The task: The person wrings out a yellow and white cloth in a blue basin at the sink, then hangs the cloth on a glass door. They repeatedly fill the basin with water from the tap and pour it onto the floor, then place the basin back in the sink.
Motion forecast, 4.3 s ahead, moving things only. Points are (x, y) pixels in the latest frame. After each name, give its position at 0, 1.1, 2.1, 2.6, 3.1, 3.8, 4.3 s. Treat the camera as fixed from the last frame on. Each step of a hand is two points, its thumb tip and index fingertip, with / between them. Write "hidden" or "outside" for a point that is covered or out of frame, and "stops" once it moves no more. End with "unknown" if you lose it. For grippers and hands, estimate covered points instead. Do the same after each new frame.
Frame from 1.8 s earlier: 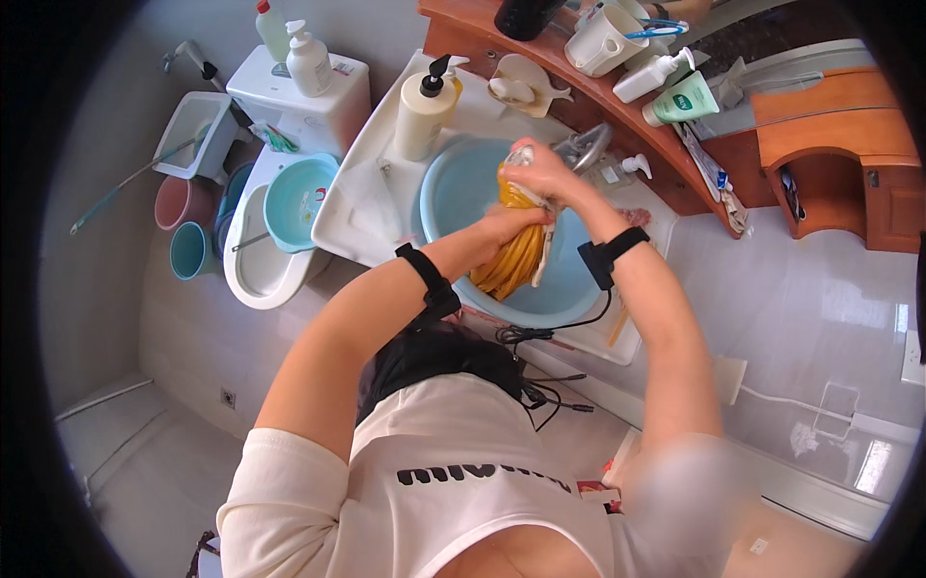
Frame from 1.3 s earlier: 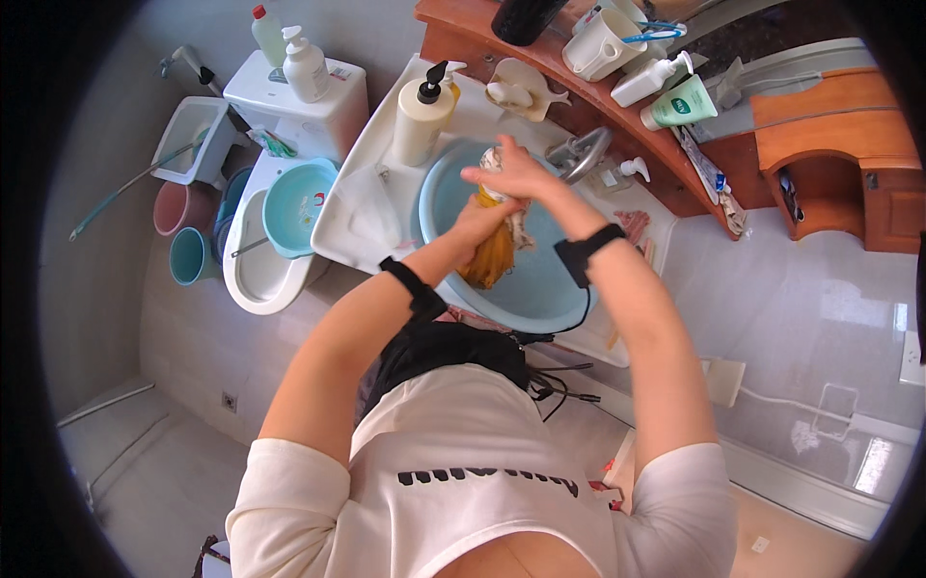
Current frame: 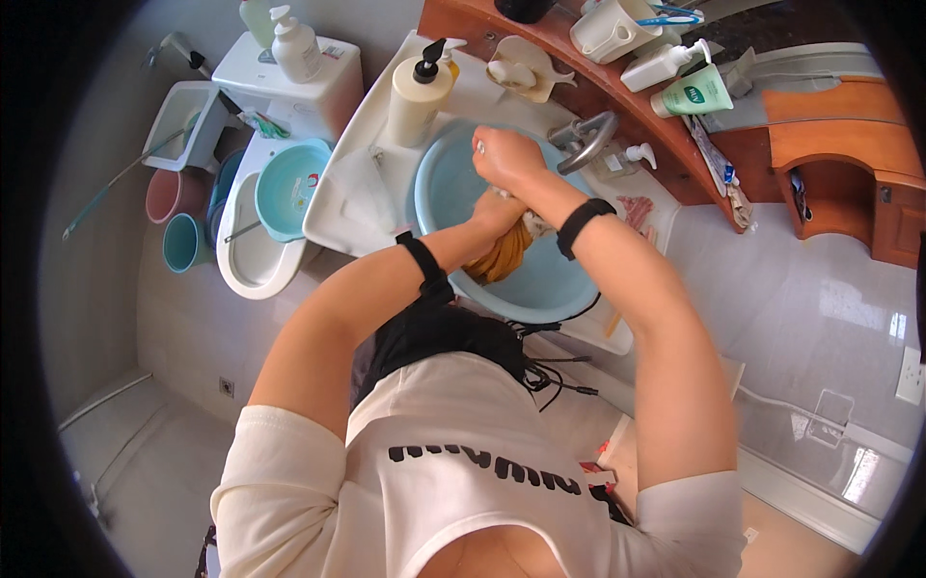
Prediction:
yellow and white patterned cloth: (506, 231) (534, 199) (530, 224) (512, 242) (503, 234) (560, 202) (560, 206)
left hand: (535, 197)/(529, 196) (512, 149)/(574, 206) (573, 205)/(566, 206) (548, 185)/(542, 193) (543, 191)/(520, 185) (529, 163)/(591, 212) (593, 226)/(581, 230)
right hand: (484, 152)/(481, 150) (612, 147)/(581, 123) (531, 152)/(536, 146) (502, 152)/(498, 146) (495, 148)/(509, 143) (624, 156)/(615, 153) (594, 149)/(572, 135)

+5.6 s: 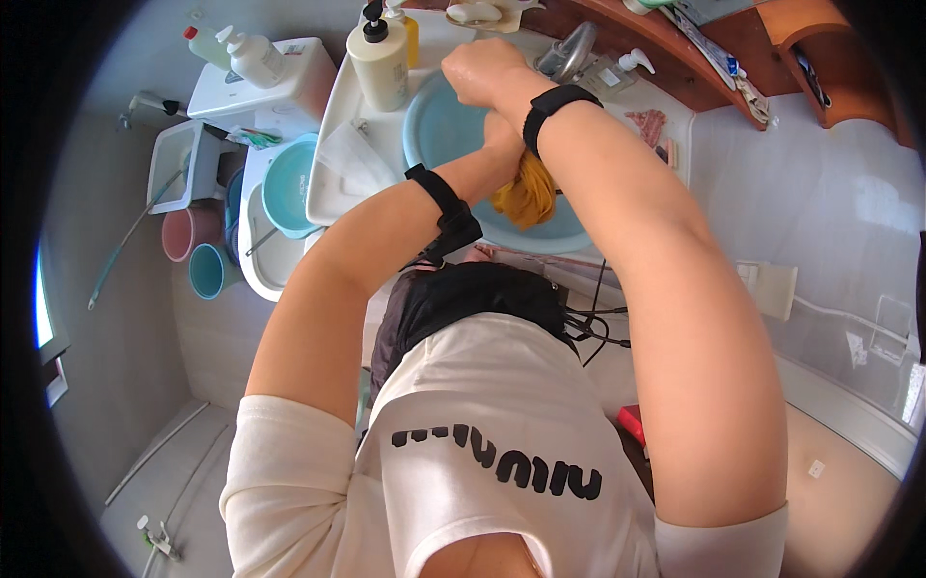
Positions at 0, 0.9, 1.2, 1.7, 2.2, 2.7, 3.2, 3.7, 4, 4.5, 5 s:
yellow and white patterned cloth: (527, 181) (529, 75) (583, 187) (592, 203) (586, 200) (614, 209) (622, 204) (603, 220) (597, 228) (629, 224) (617, 243)
left hand: (542, 103)/(540, 110) (567, 92)/(538, 71) (577, 188)/(576, 130) (615, 199)/(607, 210) (626, 193)/(596, 185) (623, 135)/(643, 164) (605, 126)/(635, 131) (639, 176)/(627, 175) (645, 177)/(625, 180) (615, 165)/(641, 174) (658, 174)/(654, 186)
right hand: (477, 80)/(469, 82) (580, 141)/(518, 146) (609, 135)/(575, 124) (605, 143)/(582, 136) (565, 154)/(580, 124) (665, 120)/(629, 122) (676, 125)/(650, 114) (578, 126)/(585, 119) (582, 127)/(591, 120) (672, 143)/(641, 107) (615, 105)/(620, 133)

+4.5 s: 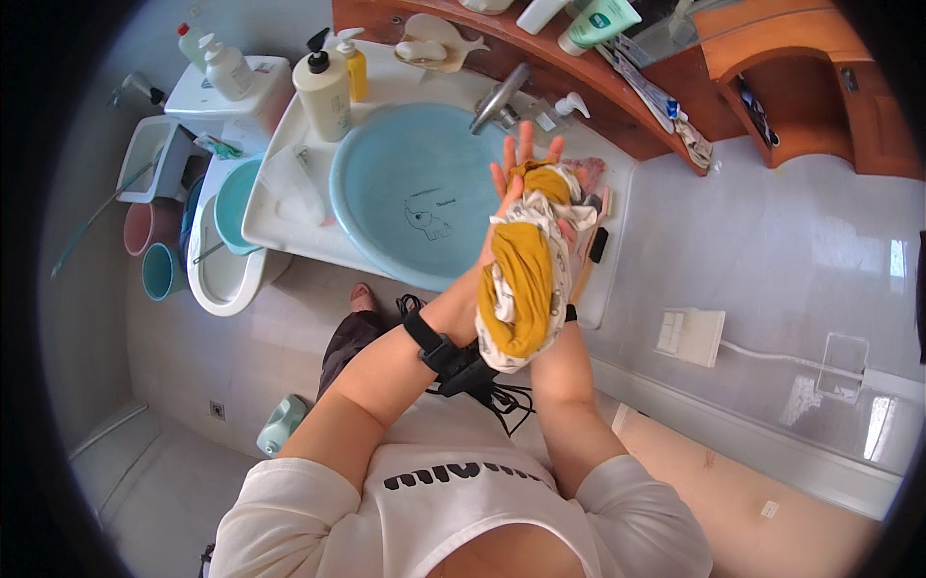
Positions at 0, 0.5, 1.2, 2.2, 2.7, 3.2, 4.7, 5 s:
yellow and white patterned cloth: (530, 264) (517, 284) (541, 272) (501, 277) (528, 278) (537, 276) (467, 237) (466, 204)
left hand: (510, 203)/(543, 213) (561, 214)/(561, 227) (549, 203)/(541, 207) (524, 163)/(555, 183) (574, 215)/(575, 240) (554, 201)/(559, 209) (486, 155)/(496, 169) (460, 149)/(489, 170)
right hand: (587, 184)/(556, 147) (530, 145)/(533, 174) (486, 183)/(506, 180) (589, 149)/(561, 178) (514, 142)/(536, 176) (474, 172)/(504, 178) (526, 218)/(515, 178) (429, 306)/(409, 312)

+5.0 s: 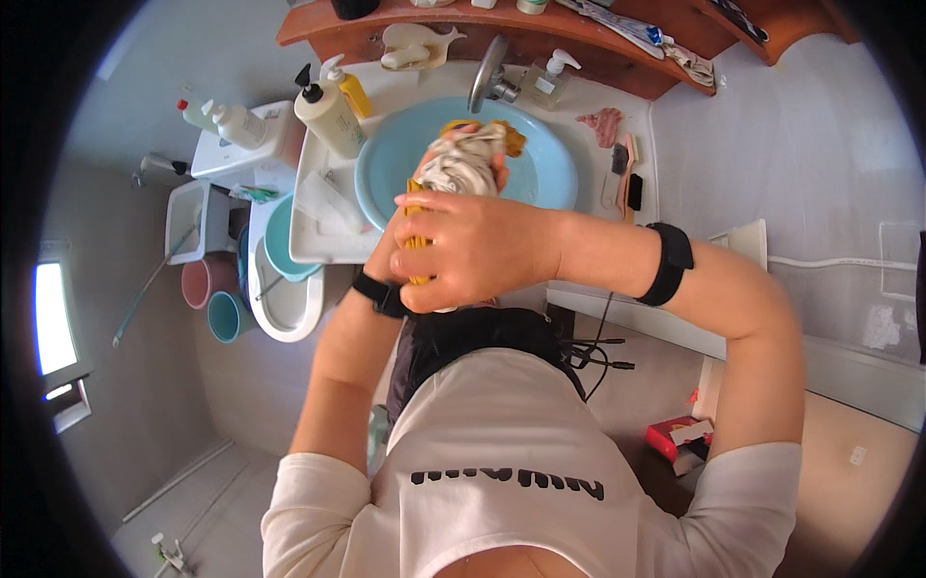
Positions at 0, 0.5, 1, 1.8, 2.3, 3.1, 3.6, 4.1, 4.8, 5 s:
yellow and white patterned cloth: (460, 173) (417, 201) (571, 273) (555, 211) (559, 213) (261, 434) (294, 468) (588, 456) (726, 432) (712, 422)
left hand: (447, 129)/(478, 139) (468, 203)/(471, 165) (555, 277)/(577, 271) (541, 212)/(582, 206) (539, 215)/(580, 207) (238, 439)/(218, 442) (307, 463)/(275, 461) (585, 497)/(576, 474) (664, 468)/(675, 441) (666, 460)/(674, 433)
right hand: (447, 274)/(425, 280) (520, 117)/(517, 136) (464, 124)/(483, 137) (422, 130)/(435, 142) (420, 133)/(430, 143) (506, 166)/(464, 146) (444, 407)/(419, 364) (555, 466)/(543, 436) (698, 431)/(712, 402) (705, 427)/(718, 399)

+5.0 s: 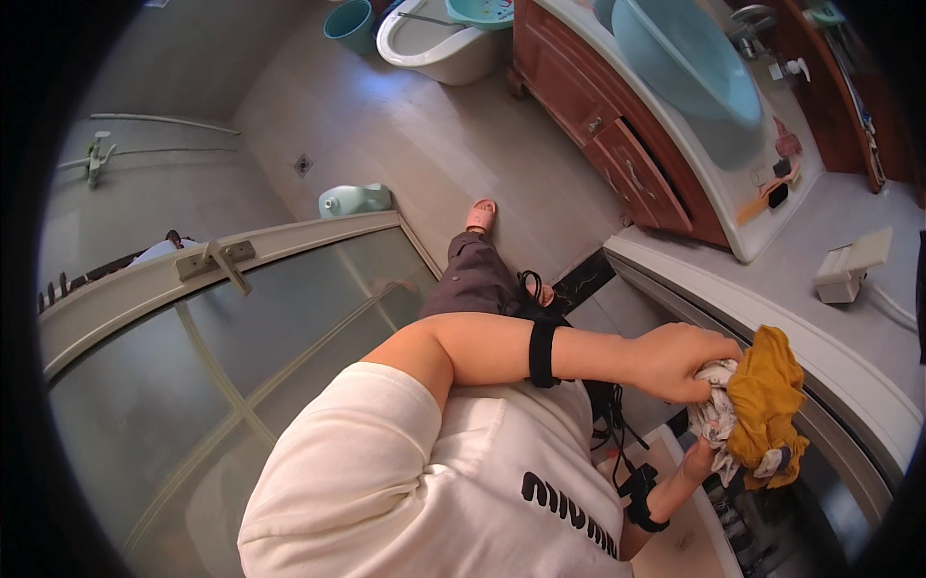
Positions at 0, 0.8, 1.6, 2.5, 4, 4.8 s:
yellow and white patterned cloth: (745, 409) (728, 369) (690, 388) (691, 485) (683, 297) (539, 101)
left hand: (706, 392)/(734, 365) (731, 407)/(750, 379) (705, 346)/(706, 353) (716, 474)/(717, 469) (666, 218)/(694, 211) (461, 69)/(482, 54)
right hand: (707, 429)/(737, 411) (742, 421)/(754, 405) (730, 461)/(732, 431) (681, 540)/(682, 526) (718, 396)/(726, 382) (642, 83)/(624, 71)

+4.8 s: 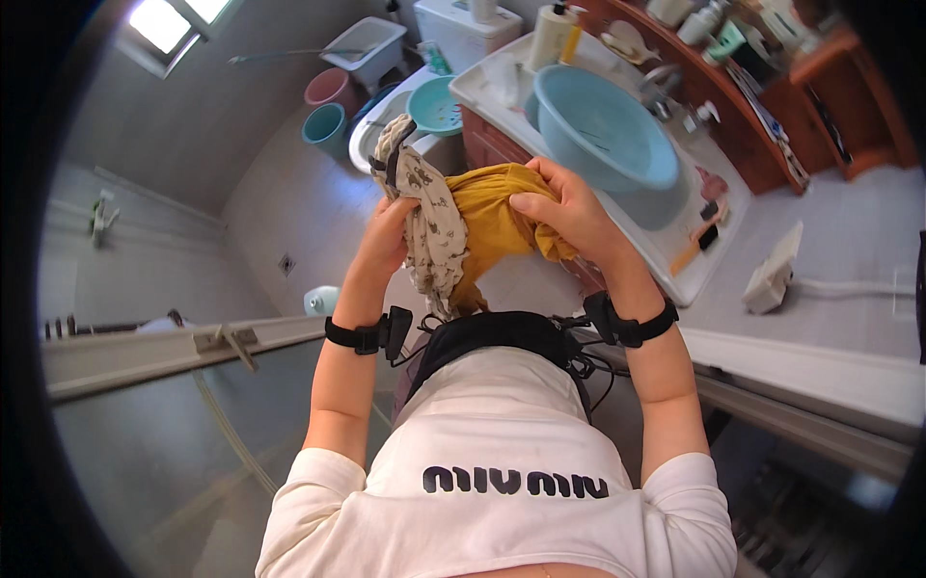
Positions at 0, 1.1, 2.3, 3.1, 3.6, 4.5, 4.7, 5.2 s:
yellow and white patterned cloth: (463, 220) (375, 254) (304, 243) (329, 253) (342, 263) (279, 279) (320, 316) (322, 348)
left hand: (411, 197)/(425, 183) (340, 273)/(328, 265) (335, 313)/(299, 299) (345, 375)/(336, 373) (327, 376)/(320, 372) (325, 319)/(301, 315) (339, 322)/(311, 308) (329, 353)/(303, 341)
right hand: (522, 198)/(514, 189) (368, 175)/(355, 165) (295, 196)/(278, 193) (304, 195)/(312, 199) (305, 211)/(315, 210) (230, 190)/(231, 201) (292, 240)/(273, 232) (311, 327)/(298, 333)

